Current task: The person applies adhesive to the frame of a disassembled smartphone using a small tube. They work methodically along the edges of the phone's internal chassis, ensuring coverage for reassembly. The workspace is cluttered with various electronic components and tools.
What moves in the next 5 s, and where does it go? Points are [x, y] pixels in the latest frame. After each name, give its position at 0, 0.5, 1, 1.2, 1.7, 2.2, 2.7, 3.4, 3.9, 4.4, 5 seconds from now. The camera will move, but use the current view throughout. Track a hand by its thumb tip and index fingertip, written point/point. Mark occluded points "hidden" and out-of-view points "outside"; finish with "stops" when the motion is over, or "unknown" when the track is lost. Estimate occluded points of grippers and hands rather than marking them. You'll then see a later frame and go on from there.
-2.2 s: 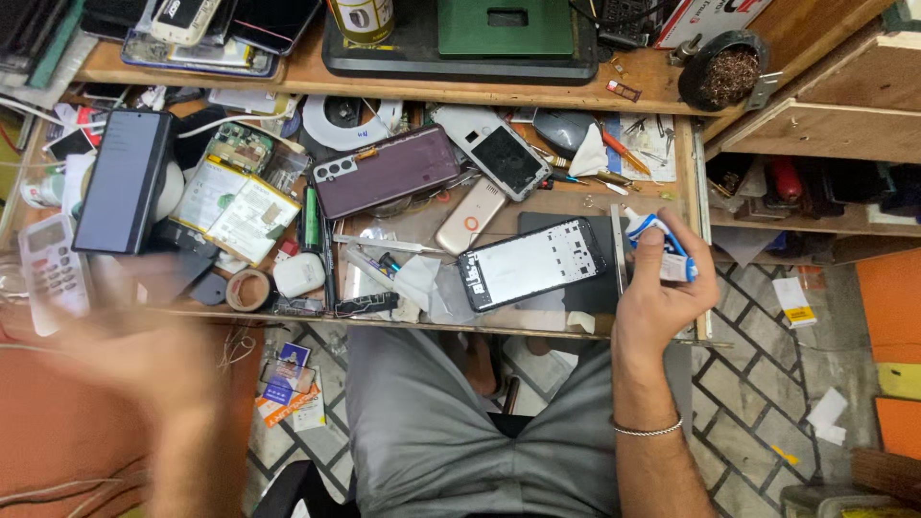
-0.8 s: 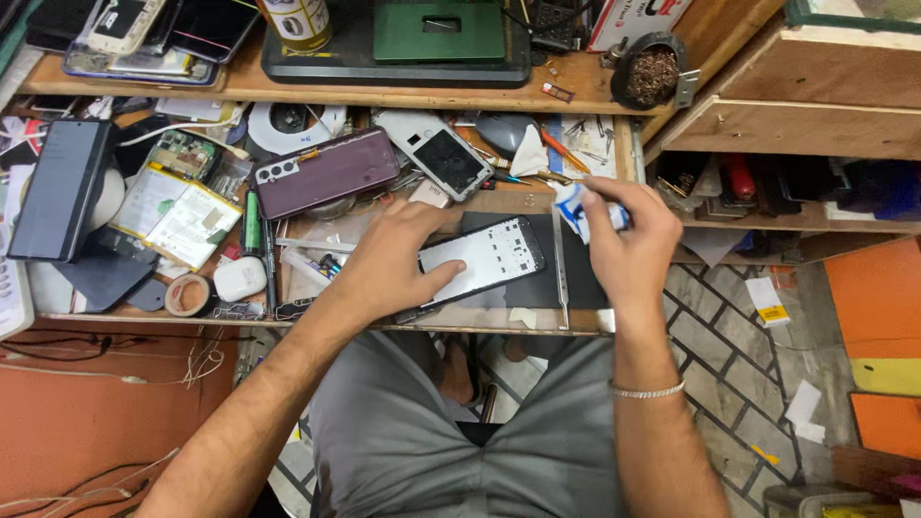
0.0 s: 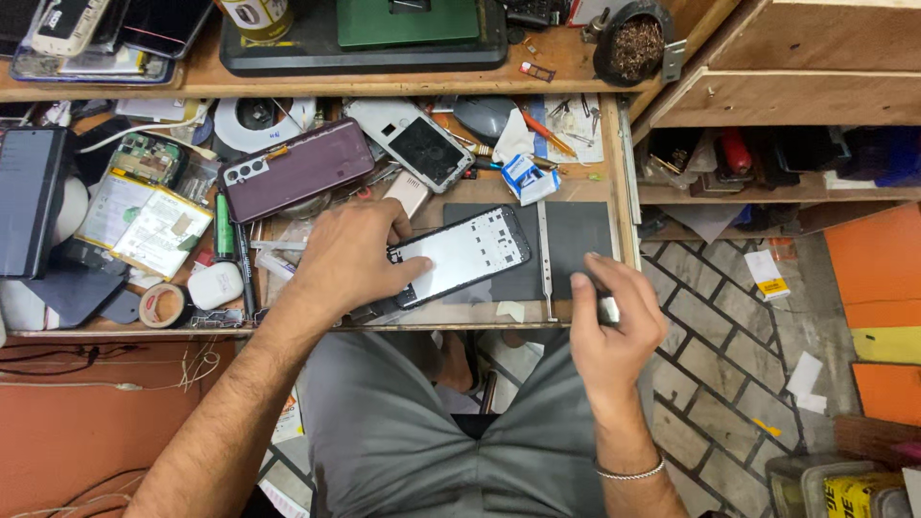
black phone chassis with silver plate: [458, 256] [461, 259] [456, 260] [458, 246] [432, 225] [450, 239] stops
left hand: [423, 265]/[398, 239] [441, 274]/[419, 227] [448, 264]/[441, 246] [443, 257]/[445, 238] [430, 235]/[435, 213] [440, 247]/[442, 218] [437, 245]/[439, 212] [437, 249]/[440, 219] stops
right hand: [583, 272]/[593, 255] [578, 275]/[590, 258] [593, 273]/[605, 253] [652, 218]/[666, 195] outside outside outside outside outside outside outside

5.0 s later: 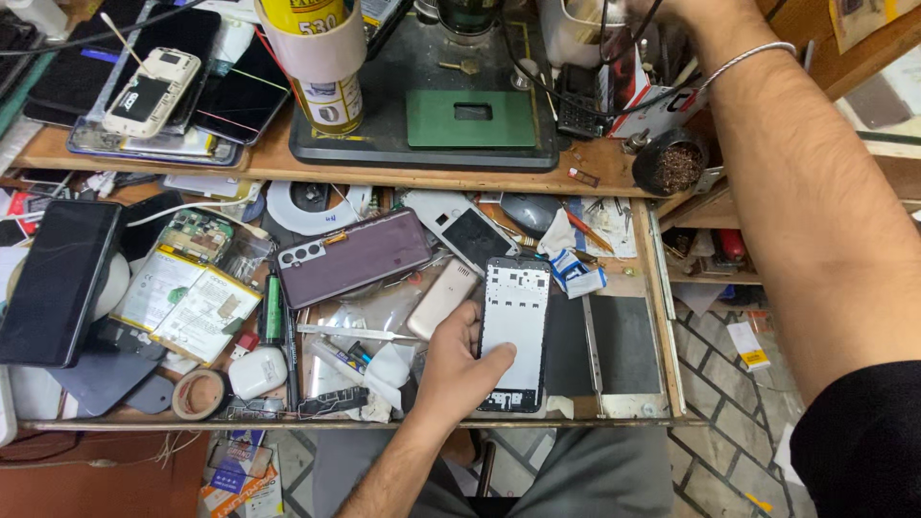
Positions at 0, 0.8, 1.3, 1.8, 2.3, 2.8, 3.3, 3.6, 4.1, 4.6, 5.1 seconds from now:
black phone chassis with silver plate: [514, 334] [512, 341] [510, 340] [517, 341] [529, 349] [533, 360] stops
thin cotton swab: hidden hidden hidden hidden [612, 356] [617, 309] [579, 301] [578, 302] [576, 303] [582, 306] [584, 308]
left hand: [509, 349]/[506, 317] [509, 354]/[510, 319] [509, 353]/[509, 319] [513, 354]/[512, 321] [523, 360]/[523, 326] [528, 368]/[528, 339] stops

